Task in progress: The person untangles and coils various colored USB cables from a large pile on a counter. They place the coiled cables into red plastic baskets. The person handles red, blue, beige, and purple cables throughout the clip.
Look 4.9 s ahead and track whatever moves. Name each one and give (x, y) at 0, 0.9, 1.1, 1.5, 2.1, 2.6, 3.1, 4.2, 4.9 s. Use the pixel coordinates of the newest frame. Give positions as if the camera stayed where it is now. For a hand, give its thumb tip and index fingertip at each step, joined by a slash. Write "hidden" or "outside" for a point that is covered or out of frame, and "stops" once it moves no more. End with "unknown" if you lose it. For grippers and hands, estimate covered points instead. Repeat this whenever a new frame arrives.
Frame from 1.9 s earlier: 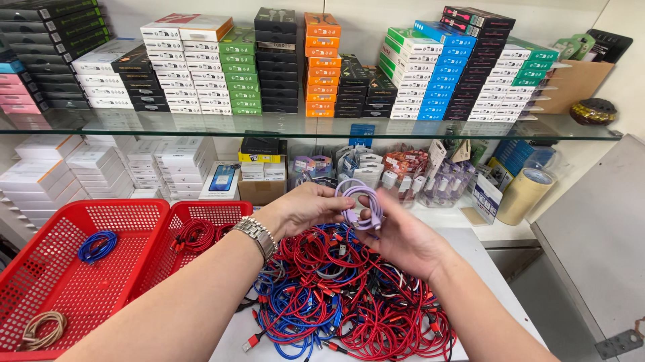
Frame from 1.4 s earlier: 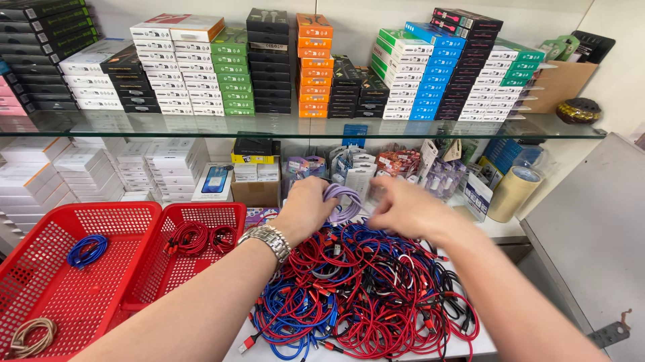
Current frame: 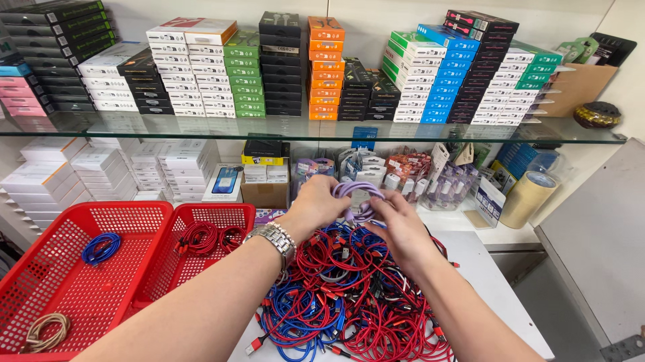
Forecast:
light purple USB cable: (358, 199) (310, 206) (290, 206) (281, 209) (313, 188) (312, 202) (266, 203) (84, 313) (88, 321)
left hand: (347, 201)/(341, 199) (295, 208)/(293, 198) (274, 206)/(277, 193) (266, 206)/(275, 201) (304, 190)/(311, 188) (300, 199)/(307, 198) (252, 200)/(265, 196) (67, 314)/(59, 312) (88, 266)/(82, 263)
right hand: (372, 201)/(368, 197) (324, 210)/(319, 206) (305, 211)/(301, 207) (295, 212)/(295, 201) (309, 204)/(316, 195) (324, 194)/(324, 189) (284, 202)/(277, 203) (103, 305)/(104, 299) (103, 264)/(104, 263)

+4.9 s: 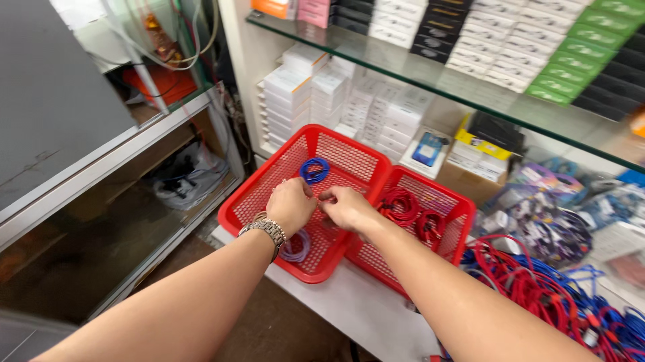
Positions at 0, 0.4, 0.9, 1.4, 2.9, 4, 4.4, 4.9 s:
left hand: (312, 201)/(306, 194) (441, 207)/(440, 205) (512, 270)/(488, 260) (574, 249)/(569, 250) outside outside outside outside
right hand: (323, 206)/(320, 202) (456, 218)/(445, 215) (603, 322)/(584, 309) (550, 326)/(534, 323) outside outside (633, 333)/(605, 348) outside

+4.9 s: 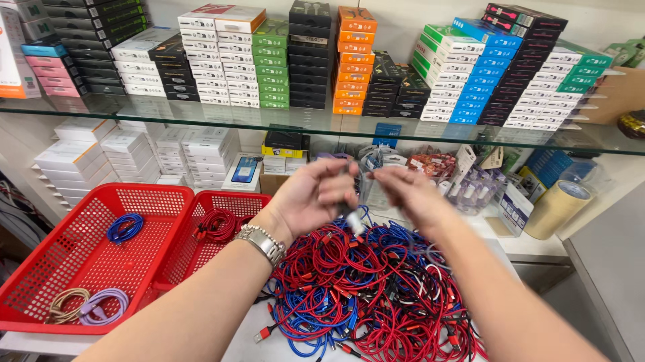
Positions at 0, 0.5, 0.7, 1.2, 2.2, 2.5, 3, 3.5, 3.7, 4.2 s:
gray braided USB cable: (358, 196) (370, 232) (378, 240) (385, 246) (346, 212) (315, 184) (277, 185) (350, 214) (349, 224) (328, 184)
left hand: (342, 160)/(351, 171) (343, 193)/(339, 211) (343, 176)/(346, 194) (304, 135)/(307, 141) (337, 183)/(336, 198) (290, 159)/(293, 168) (256, 165)/(266, 158) (339, 217)/(332, 234) (352, 208)/(352, 237) (315, 153)/(322, 157)
right hand: (377, 177)/(369, 176) (370, 207)/(361, 212) (390, 190)/(379, 201) (362, 216)/(346, 222) (356, 190)/(357, 195) (400, 170)/(392, 170) (364, 251)/(352, 258) (404, 183)/(389, 180) (431, 165)/(416, 162) (395, 211)/(383, 209)

